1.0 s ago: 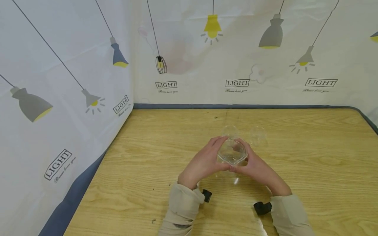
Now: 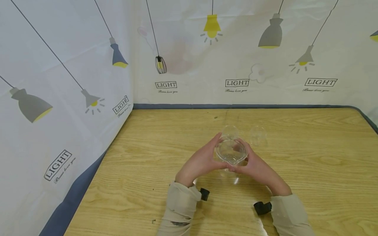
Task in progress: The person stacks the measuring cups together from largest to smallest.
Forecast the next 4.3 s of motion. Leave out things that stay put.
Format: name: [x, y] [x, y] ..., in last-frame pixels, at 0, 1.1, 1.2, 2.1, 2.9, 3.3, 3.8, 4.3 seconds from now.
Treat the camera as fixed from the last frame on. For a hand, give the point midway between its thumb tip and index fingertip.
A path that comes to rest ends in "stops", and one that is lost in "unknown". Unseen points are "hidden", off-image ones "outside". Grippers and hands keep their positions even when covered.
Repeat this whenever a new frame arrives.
left hand: [225, 146] [224, 147] [224, 147] [223, 147] [220, 147] [216, 143] [215, 144] [211, 140]

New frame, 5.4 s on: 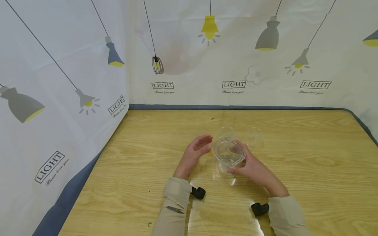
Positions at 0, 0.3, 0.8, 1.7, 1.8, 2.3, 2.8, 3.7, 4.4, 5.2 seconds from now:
left hand: [209, 140] [210, 139] [211, 137] [213, 135] [213, 135] [215, 133] [216, 131] [222, 131] [223, 132] [225, 132]

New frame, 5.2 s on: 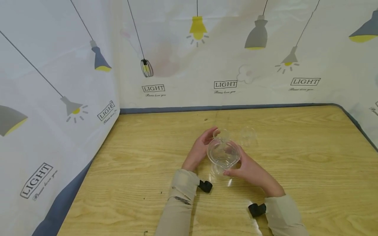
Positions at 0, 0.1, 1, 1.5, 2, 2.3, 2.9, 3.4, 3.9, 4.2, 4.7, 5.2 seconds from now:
small clear plastic measuring cup: [221, 136] [221, 136] [218, 138] [217, 139] [215, 139] [214, 140] [212, 141] [209, 143] [206, 148] stops
left hand: [218, 133] [217, 133] [216, 133] [215, 135] [213, 135] [211, 136] [209, 137] [206, 138] [204, 142] stops

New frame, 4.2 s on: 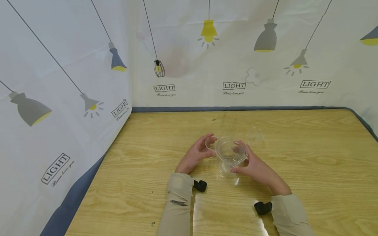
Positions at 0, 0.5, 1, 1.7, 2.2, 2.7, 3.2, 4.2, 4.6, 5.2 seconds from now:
small clear plastic measuring cup: [213, 146] [213, 146] [213, 147] [209, 147] [206, 145] [205, 138] [203, 131] [217, 133] [226, 138] [231, 145]
left hand: [213, 142] [214, 144] [213, 142] [212, 142] [209, 140] [207, 134] [205, 128] [221, 130] [228, 133] [233, 142]

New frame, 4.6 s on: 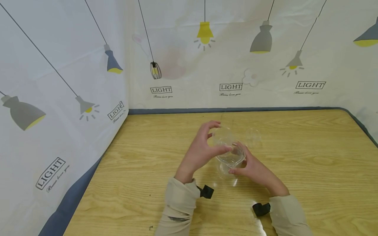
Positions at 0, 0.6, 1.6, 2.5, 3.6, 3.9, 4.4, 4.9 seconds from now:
small clear plastic measuring cup: [223, 140] [228, 146] [230, 150] [229, 152] [230, 152] [230, 153] [229, 154] [228, 156]
left hand: [225, 134] [230, 143] [232, 149] [231, 149] [233, 148] [233, 148] [232, 150] [232, 153]

